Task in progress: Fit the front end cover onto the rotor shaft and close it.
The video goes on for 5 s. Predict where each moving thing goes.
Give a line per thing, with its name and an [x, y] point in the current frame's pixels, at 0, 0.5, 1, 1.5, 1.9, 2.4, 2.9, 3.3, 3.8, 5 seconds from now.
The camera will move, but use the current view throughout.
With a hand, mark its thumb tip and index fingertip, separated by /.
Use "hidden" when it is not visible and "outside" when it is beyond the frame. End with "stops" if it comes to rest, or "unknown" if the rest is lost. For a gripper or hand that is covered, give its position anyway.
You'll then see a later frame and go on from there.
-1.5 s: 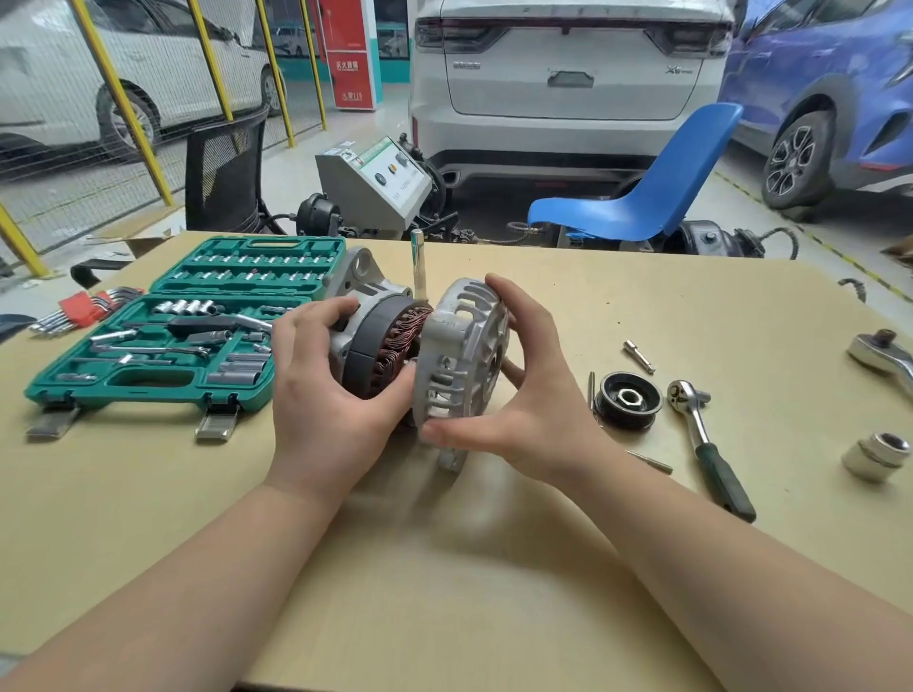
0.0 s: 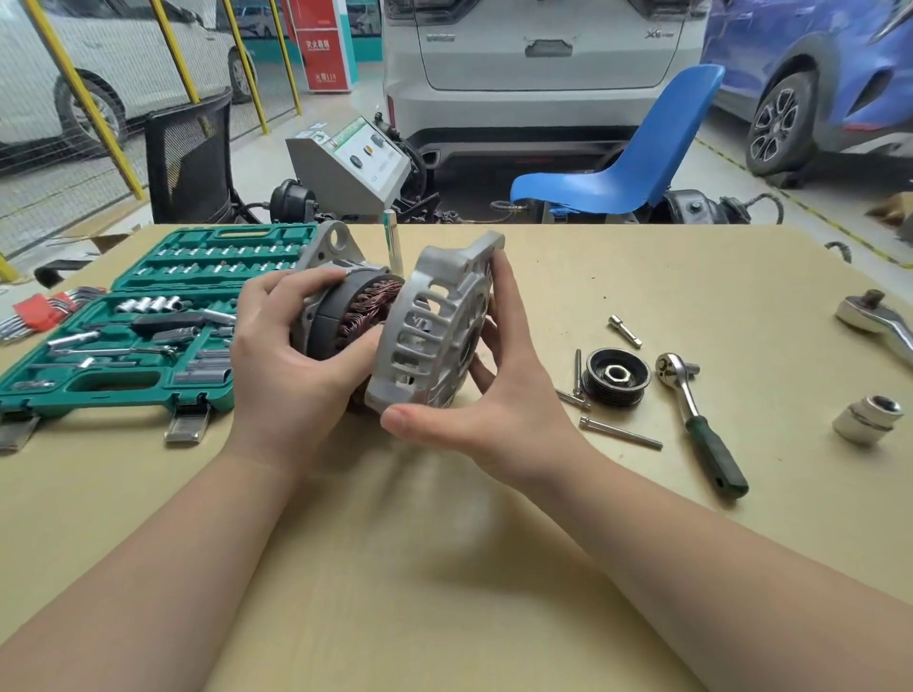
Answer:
silver front end cover: [435, 328] [424, 343] [406, 329] [396, 337] [397, 328] [396, 346] [396, 328] [395, 337] [393, 333] [387, 335]
alternator body with rotor and stator: [342, 307] [341, 308] [321, 307] [316, 307] [314, 307] [316, 306] [315, 308] [311, 305] [311, 305] [326, 328]
left hand: [375, 327]/[343, 271] [381, 325]/[348, 271] [361, 318]/[330, 268] [362, 319]/[328, 268] [362, 322]/[332, 268] [351, 314]/[321, 264] [353, 315]/[324, 263] [348, 311]/[315, 262] [351, 309]/[317, 262] [301, 280]/[346, 274]
right hand: [387, 425]/[492, 250] [382, 444]/[475, 257] [373, 440]/[443, 251] [366, 452]/[429, 255] [370, 441]/[428, 247] [368, 460]/[420, 265] [361, 438]/[432, 250] [362, 448]/[424, 262] [355, 440]/[423, 259] [358, 417]/[429, 254]

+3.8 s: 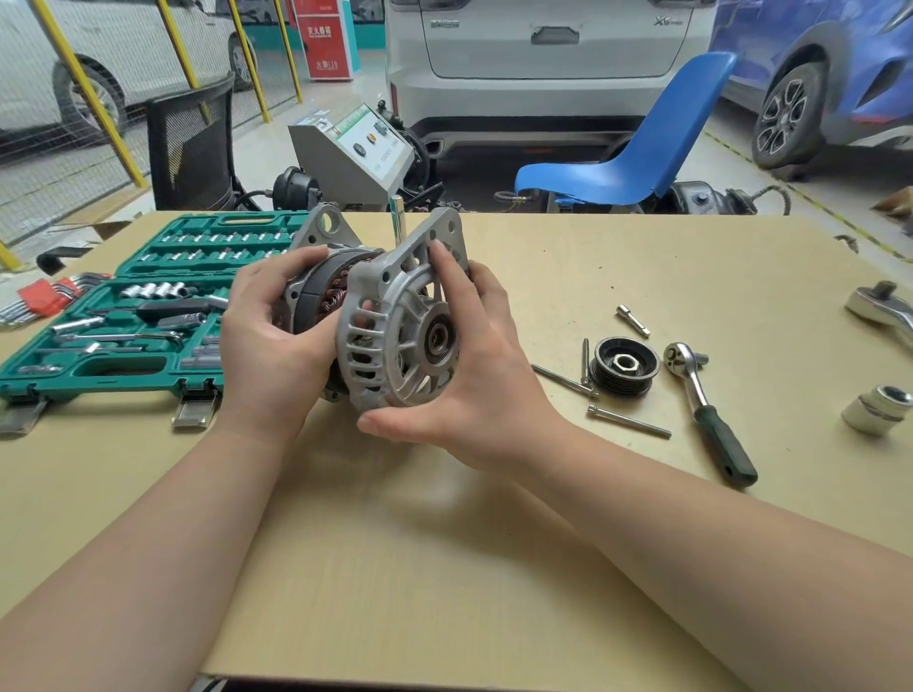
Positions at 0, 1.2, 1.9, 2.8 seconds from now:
silver front end cover: [402, 318] [396, 321] [402, 340] [405, 351]
alternator body with rotor and stator: [320, 290] [333, 314] [327, 339] [320, 343]
left hand: [359, 294]/[326, 246] [309, 264]/[353, 259] [287, 261]/[310, 262] [286, 308]/[337, 286]
right hand: [364, 425]/[433, 243] [366, 403]/[438, 239] [389, 436]/[432, 256] [389, 417]/[426, 257]

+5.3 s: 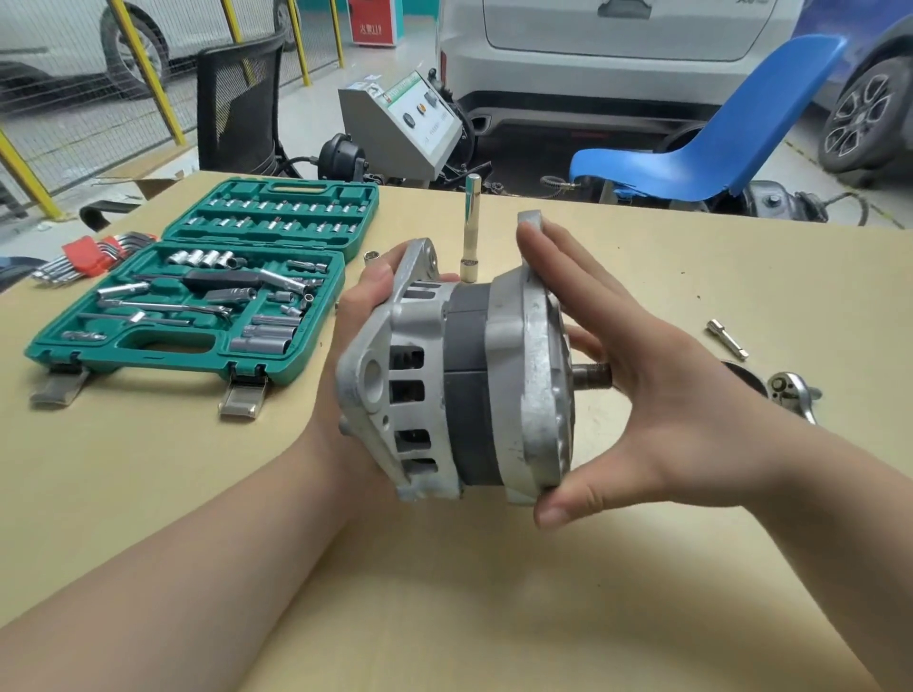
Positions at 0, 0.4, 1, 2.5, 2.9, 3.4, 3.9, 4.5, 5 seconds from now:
silver front end cover: [531, 374] [489, 408] [431, 376] [487, 332] [497, 340] [488, 342] [477, 321] [600, 239] [593, 229]
alternator body with rotor and stator: [421, 385] [370, 426] [320, 432] [423, 426] [430, 430] [427, 429] [441, 422] [534, 322] [550, 325]
right hand: [550, 517]/[524, 238] [475, 504]/[459, 268] [445, 498]/[405, 240] [501, 419]/[468, 247] [512, 438]/[488, 280] [503, 456]/[504, 307] [429, 449]/[498, 330] [561, 362]/[637, 248] [606, 328]/[640, 239]

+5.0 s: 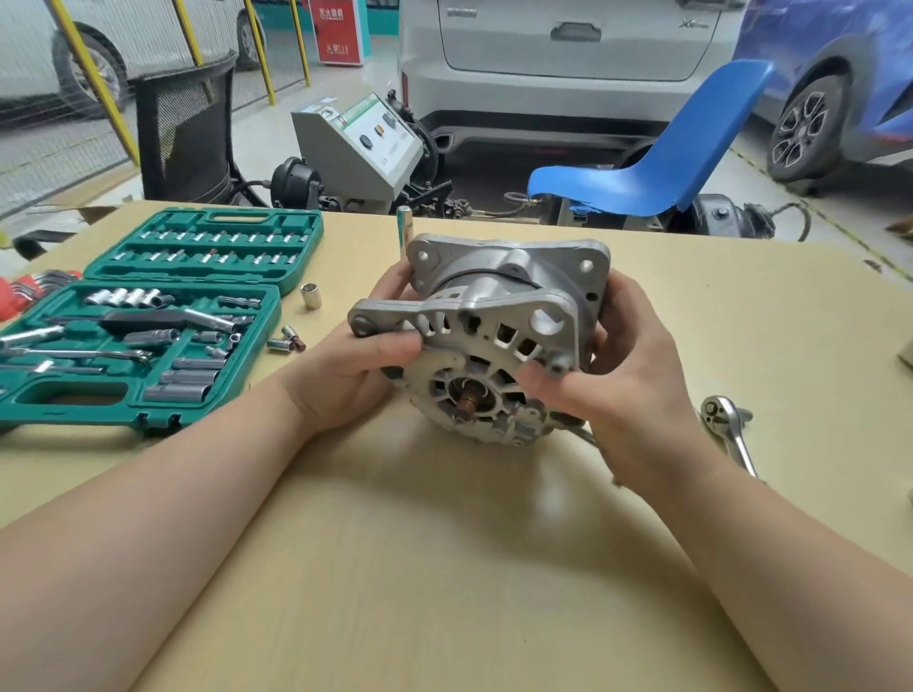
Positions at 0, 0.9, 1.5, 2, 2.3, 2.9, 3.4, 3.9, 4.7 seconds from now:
silver front end cover: [511, 265] [440, 314] [455, 323] [442, 317] [435, 313] [421, 306] hidden hidden hidden
alternator body with rotor and stator: [474, 364] [458, 424] [466, 433] [488, 420] [506, 404] [489, 421] stops
left hand: [443, 355]/[451, 267] [427, 334]/[434, 336] [441, 358]/[448, 342] [448, 326]/[430, 285] [439, 299]/[438, 258] [388, 336]/[398, 276] [397, 327]/[405, 290] [418, 317]/[412, 293] [397, 293]/[469, 305]
right hand: [523, 370]/[559, 274] [527, 364]/[493, 370] [538, 363]/[505, 375] [567, 355]/[540, 341] [581, 350]/[563, 307] [571, 380]/[569, 288] [573, 378]/[560, 290] [562, 376]/[536, 336] [570, 369]/[544, 349]

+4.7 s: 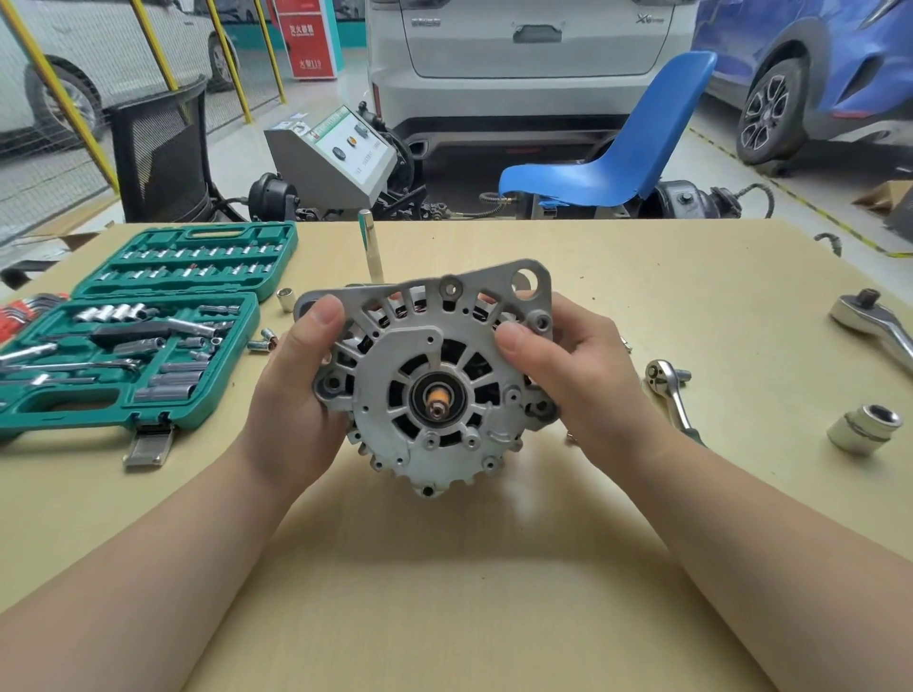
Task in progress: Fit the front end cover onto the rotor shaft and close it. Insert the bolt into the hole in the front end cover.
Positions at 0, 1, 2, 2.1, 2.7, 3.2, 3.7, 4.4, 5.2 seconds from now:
silver front end cover: hidden [433, 276] hidden hidden hidden hidden [387, 271] hidden hidden
alternator body with rotor and stator: [434, 382] [423, 382] [464, 356] [463, 353] [464, 350] [404, 334] [435, 368] [454, 353] [444, 334]
long steel bolt: hidden hidden hidden hidden [562, 323] [516, 366] [532, 341] [571, 281] [433, 436]
left hand: [342, 280]/[408, 287] [350, 321]/[365, 281] [413, 287]/[415, 277] [414, 279]/[416, 276] [403, 260]/[413, 265] [328, 285]/[366, 280] [370, 306]/[390, 296] [403, 260]/[421, 268] [368, 230]/[420, 263]
right hand: [498, 335]/[483, 323] [485, 347]/[465, 303] [543, 381]/[569, 378] [547, 383]/[571, 379] [559, 330]/[570, 326] [534, 356]/[528, 344] [546, 317]/[543, 326] [593, 266]/[588, 227] [452, 428]/[459, 421]

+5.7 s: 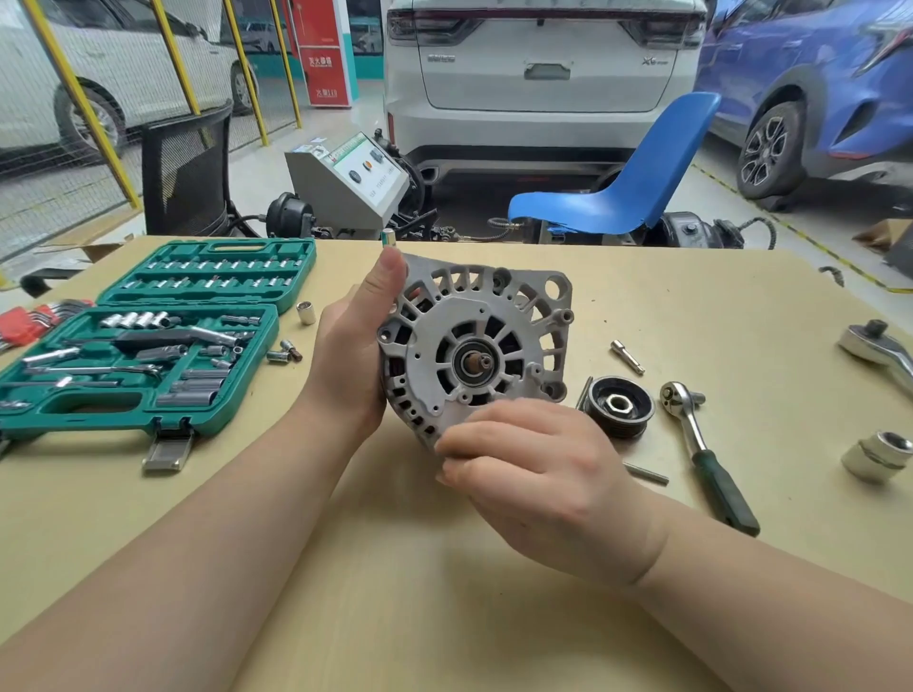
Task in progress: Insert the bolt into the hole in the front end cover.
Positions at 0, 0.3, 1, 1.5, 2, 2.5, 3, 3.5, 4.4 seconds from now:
silver front end cover: hidden hidden hidden hidden hidden hidden hidden [392, 370] [396, 343]
alternator body with rotor and stator: [471, 354] [470, 352] [473, 346] [464, 336] [466, 335] [462, 340] [467, 344] [462, 346] [462, 354]
long steel bolt: hidden hidden hidden hidden hidden [461, 428] [467, 435] [484, 436] [498, 437]
long steel bolt: [585, 392] [585, 392] [585, 392] [585, 392] [585, 392] [585, 392] [529, 358] [476, 324] [462, 308]
left hand: [404, 242]/[447, 281] [410, 238]/[448, 282] [422, 240]/[446, 299] [411, 249]/[439, 291] [407, 247]/[435, 279] [398, 251]/[432, 280] [404, 286]/[430, 291] [383, 271]/[417, 292] [388, 299]/[372, 255]
right hand: [468, 443]/[465, 452] [460, 431]/[468, 442] [481, 425]/[476, 432] [464, 413]/[498, 427] [484, 418]/[494, 434] [564, 374]/[617, 402] [585, 416]/[593, 426] [526, 336]/[520, 319] [509, 303]/[500, 296]

